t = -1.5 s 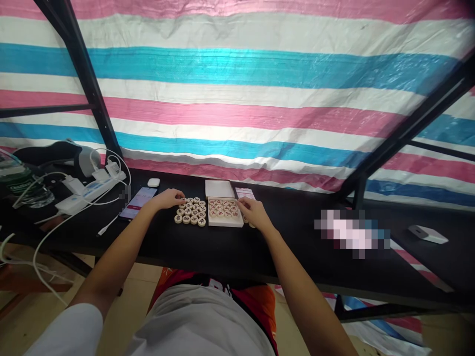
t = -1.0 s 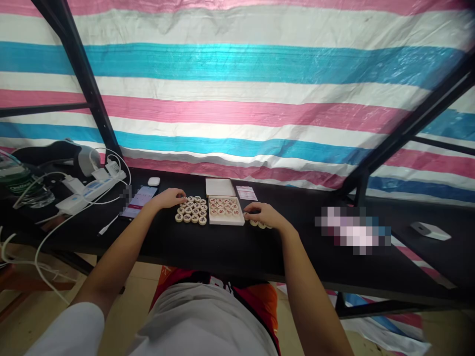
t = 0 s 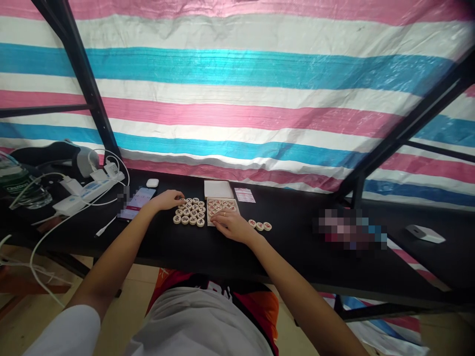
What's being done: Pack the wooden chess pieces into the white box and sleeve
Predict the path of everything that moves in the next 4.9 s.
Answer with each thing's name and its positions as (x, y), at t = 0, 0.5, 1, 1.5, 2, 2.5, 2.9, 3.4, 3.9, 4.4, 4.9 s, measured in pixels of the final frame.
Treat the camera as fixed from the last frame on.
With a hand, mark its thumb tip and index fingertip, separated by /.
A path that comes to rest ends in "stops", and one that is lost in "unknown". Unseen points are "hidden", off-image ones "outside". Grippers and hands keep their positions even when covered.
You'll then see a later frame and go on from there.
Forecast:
round wooden chess piece, red character: (252, 223) (252, 223) (234, 211) (219, 219) stops
round wooden chess piece, red character: (260, 226) (260, 226) (260, 226) (260, 226) (257, 222) (227, 220) stops
round wooden chess piece, red character: (267, 226) (267, 226) (267, 226) (267, 226) (267, 226) (267, 226) (267, 226) (266, 225) (244, 217) (237, 217) (235, 220)
right hand: (215, 223)/(210, 224) (250, 221)/(249, 216) (234, 213)/(235, 209) (245, 211)/(243, 207) (256, 223)/(253, 217) (228, 223)/(225, 220) (227, 228)/(223, 223) (267, 224)/(265, 221) (247, 222)/(244, 217) (238, 212)/(236, 213) (249, 198)/(245, 197)

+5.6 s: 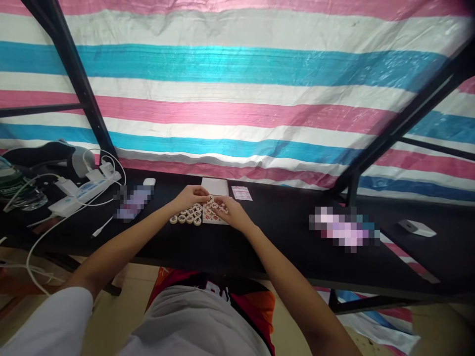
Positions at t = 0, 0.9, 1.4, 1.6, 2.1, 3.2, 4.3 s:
round wooden chess piece, black character: (210, 198) (228, 200) (230, 201) (230, 201) hidden hidden hidden
round wooden chess piece, black character: hidden (185, 200) (185, 200) (184, 199) (184, 195) (222, 202) (221, 201)
left hand: (211, 199)/(208, 198) (188, 201)/(189, 200) (187, 200)/(189, 199) (186, 200)/(189, 197) (190, 199)/(188, 198) (204, 200)/(204, 198) (205, 220)/(206, 215)
right hand: (215, 210)/(214, 201) (229, 203)/(228, 198) (229, 203)/(227, 200) (230, 203)/(228, 200) (230, 201)/(228, 197) (218, 205)/(218, 199) (255, 198)/(254, 191)

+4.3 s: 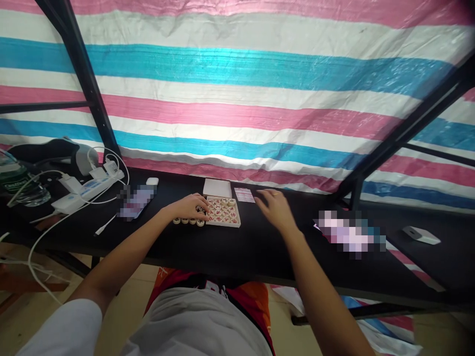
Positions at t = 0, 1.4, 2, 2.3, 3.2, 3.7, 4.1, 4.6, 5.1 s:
round wooden chess piece, black character: (196, 200) (196, 200) (190, 199) (191, 201) (217, 200) stops
left hand: (209, 221)/(210, 216) (196, 200)/(196, 199) (195, 201)/(192, 203) (195, 199)/(194, 200) (216, 199)/(215, 202) (218, 201)/(215, 201) (218, 206)/(216, 208) (201, 199)/(202, 199) (195, 203)/(196, 200)
right hand: (259, 200)/(259, 192) (253, 203)/(251, 199) (233, 201)/(227, 195) (237, 199)/(233, 192) (234, 200)/(231, 193) (232, 204)/(230, 198) (232, 205)/(230, 199) (228, 208)/(229, 198) (230, 204)/(230, 197)

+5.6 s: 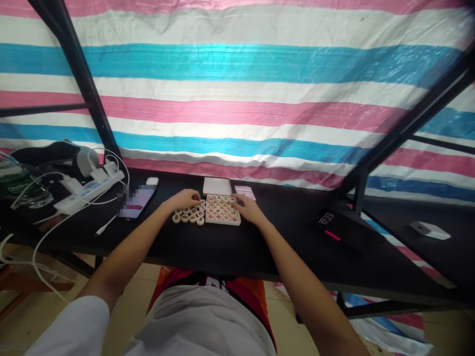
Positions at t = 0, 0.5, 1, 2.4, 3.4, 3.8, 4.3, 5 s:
round wooden chess piece, black character: (200, 202) (200, 197) (211, 198) (210, 198) hidden hidden hidden hidden
round wooden chess piece, black character: hidden hidden hidden (194, 204) (210, 202) (210, 203) (211, 204) hidden
left hand: (202, 203)/(201, 202) (203, 201)/(202, 199) (211, 199)/(211, 201) (198, 201)/(199, 200) (211, 202)/(213, 202) (213, 207)/(213, 208) (202, 199)/(202, 199) (181, 209)/(183, 205)

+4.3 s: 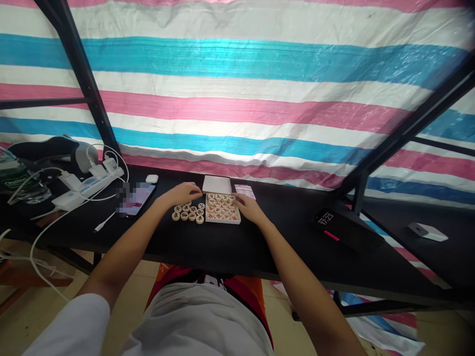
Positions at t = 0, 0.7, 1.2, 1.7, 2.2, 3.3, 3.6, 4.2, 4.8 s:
round wooden chess piece, black character: (178, 209) (180, 204) (187, 192) (216, 199) (221, 203) hidden hidden hidden hidden
round wooden chess piece, black character: (186, 208) (186, 208) (186, 208) (187, 204) (189, 201) (216, 200) (225, 201) hidden hidden
round wooden chess piece, black character: hidden (187, 208) (187, 208) (187, 208) (187, 208) hidden hidden (187, 207) (195, 198)
left hand: (202, 197)/(201, 198) (181, 207)/(182, 204) (193, 195)/(190, 192) (217, 201)/(214, 197) (193, 203)/(194, 200) (216, 206)/(221, 200) (217, 205)/(220, 199) (187, 210)/(187, 206) (197, 202)/(196, 199)
right hand: (235, 201)/(230, 195) (234, 200)/(230, 194) (233, 197)/(230, 190) (218, 205)/(215, 197) (221, 204)/(220, 199) (219, 204)/(217, 200) (225, 202)/(225, 200) (229, 202)/(228, 201) (231, 200)/(228, 199)

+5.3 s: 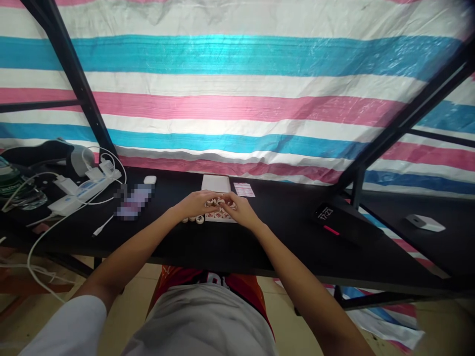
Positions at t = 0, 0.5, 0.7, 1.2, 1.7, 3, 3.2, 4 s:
round wooden chess piece, black character: (221, 202) (232, 205) hidden hidden hidden hidden hidden hidden
round wooden chess piece, black character: (180, 211) (180, 212) (182, 211) (186, 205) (206, 205) (210, 208) (210, 208) hidden
round wooden chess piece, black character: (194, 208) (194, 208) (194, 208) (194, 208) hidden (195, 204) (196, 202) (212, 204)
left hand: (217, 208)/(222, 198) (183, 213)/(182, 209) (184, 213)/(182, 211) (189, 209)/(188, 205) (209, 205)/(207, 203) (200, 205)/(200, 205) (199, 205)/(198, 205) (211, 207)/(211, 209)
right hand: (222, 203)/(221, 200) (232, 199)/(233, 202) (232, 199)/(232, 201) (234, 204)/(229, 201) (234, 201)/(231, 200) (234, 200)/(231, 200) (234, 200)/(231, 200) (221, 211)/(220, 208)

